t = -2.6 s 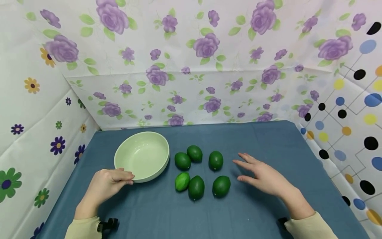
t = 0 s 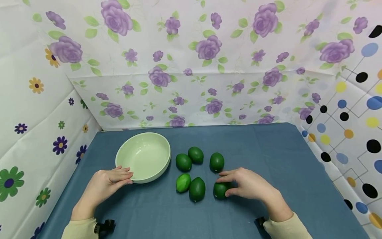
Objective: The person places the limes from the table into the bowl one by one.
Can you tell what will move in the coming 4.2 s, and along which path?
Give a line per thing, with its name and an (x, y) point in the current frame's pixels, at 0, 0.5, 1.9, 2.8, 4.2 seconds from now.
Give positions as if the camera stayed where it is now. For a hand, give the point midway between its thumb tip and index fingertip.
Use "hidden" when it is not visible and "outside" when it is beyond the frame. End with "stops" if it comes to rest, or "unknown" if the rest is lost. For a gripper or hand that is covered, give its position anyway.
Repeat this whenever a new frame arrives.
dark green lime: (223, 189) (222, 189) (222, 187) (197, 163) (153, 158)
right hand: (218, 187) (217, 187) (216, 184) (191, 162) (149, 157)

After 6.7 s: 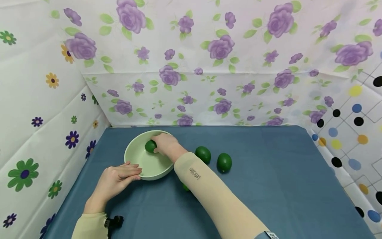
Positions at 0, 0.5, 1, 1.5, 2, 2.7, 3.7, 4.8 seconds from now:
right hand: (151, 145) (148, 145) (148, 144) (149, 144) (162, 138) (198, 139) (229, 149) (222, 158)

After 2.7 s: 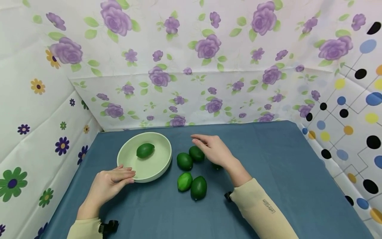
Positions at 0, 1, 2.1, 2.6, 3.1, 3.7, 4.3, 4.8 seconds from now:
right hand: (189, 138) (221, 147) (214, 156) (214, 157) stops

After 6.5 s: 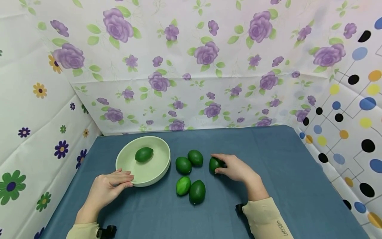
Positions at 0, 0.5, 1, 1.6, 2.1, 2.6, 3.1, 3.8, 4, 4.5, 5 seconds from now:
dark green lime: (217, 165) (216, 165) (216, 165) (216, 165) (216, 163) (217, 157) (217, 152) (216, 150) (212, 148) (201, 147) (187, 149)

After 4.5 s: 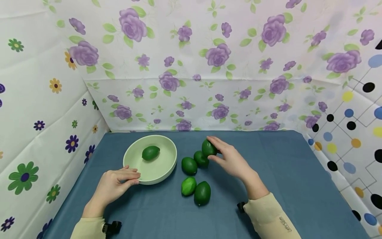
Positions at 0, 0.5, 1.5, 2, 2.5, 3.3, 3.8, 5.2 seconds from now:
dark green lime: (209, 148) (194, 150) (174, 152) (170, 152) (168, 152) (165, 153) stops
right hand: (204, 147) (190, 149) (170, 151) (165, 151) (162, 151) (159, 153) (159, 154) (158, 149)

